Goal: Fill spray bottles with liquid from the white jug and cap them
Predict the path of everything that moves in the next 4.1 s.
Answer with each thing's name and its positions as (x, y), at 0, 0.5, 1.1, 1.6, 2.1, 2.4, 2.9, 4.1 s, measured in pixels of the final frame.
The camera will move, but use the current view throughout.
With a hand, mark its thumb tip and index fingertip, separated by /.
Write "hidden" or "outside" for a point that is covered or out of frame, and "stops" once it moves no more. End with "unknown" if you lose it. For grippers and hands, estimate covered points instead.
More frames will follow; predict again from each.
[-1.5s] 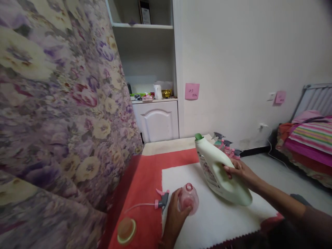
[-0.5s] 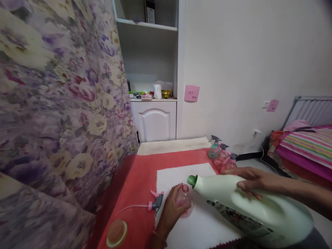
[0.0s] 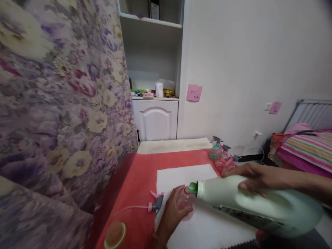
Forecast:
white jug with green spout: (255, 204) (251, 197) (251, 195) (252, 193) stops

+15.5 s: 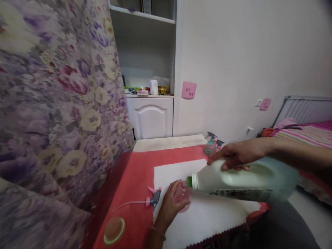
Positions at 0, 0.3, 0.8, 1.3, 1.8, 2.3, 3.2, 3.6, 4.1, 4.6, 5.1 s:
white jug with green spout: (243, 180) (243, 179) (243, 179) (243, 180) (243, 180) (243, 180) (243, 180) (243, 180) (245, 187) (240, 189) (185, 147)
right hand: (224, 172)/(209, 168) (224, 172)/(209, 167) (224, 173)/(209, 168) (224, 173)/(208, 167) (224, 173)/(209, 168) (224, 173)/(210, 170) (224, 174)/(210, 170) (225, 173)/(210, 169) (231, 175)/(216, 171) (235, 170)/(218, 160) (190, 151)/(191, 137)

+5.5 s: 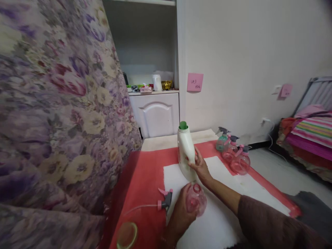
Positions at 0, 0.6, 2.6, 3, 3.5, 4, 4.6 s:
round translucent pink bottle: (196, 200) (201, 202) (224, 201) stops
gray and pink spray head with tube: (166, 201) (166, 201) (179, 180) (210, 168) (228, 172) (229, 172) (227, 165)
left hand: (197, 212)/(191, 184) (203, 208)/(196, 185) (180, 187)/(179, 184) (232, 175)/(215, 167) (250, 179)/(234, 174) (251, 179)/(237, 175) (245, 172)/(234, 170)
right hand: (189, 163)/(194, 147) (218, 196)/(211, 182) (230, 218)/(219, 186) stops

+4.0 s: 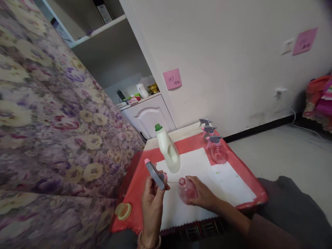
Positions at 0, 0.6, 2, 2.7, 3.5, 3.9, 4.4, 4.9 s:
gray and pink spray head with tube: (156, 176) (168, 167) (179, 176) (177, 176) (179, 176) (180, 178) (180, 178) (179, 174)
left hand: (165, 181)/(163, 177) (177, 172)/(172, 171) (183, 182)/(183, 174) (182, 182)/(183, 176) (182, 184)/(182, 178) (182, 187)/(182, 178) (177, 183)/(179, 181) (180, 179)/(181, 180)

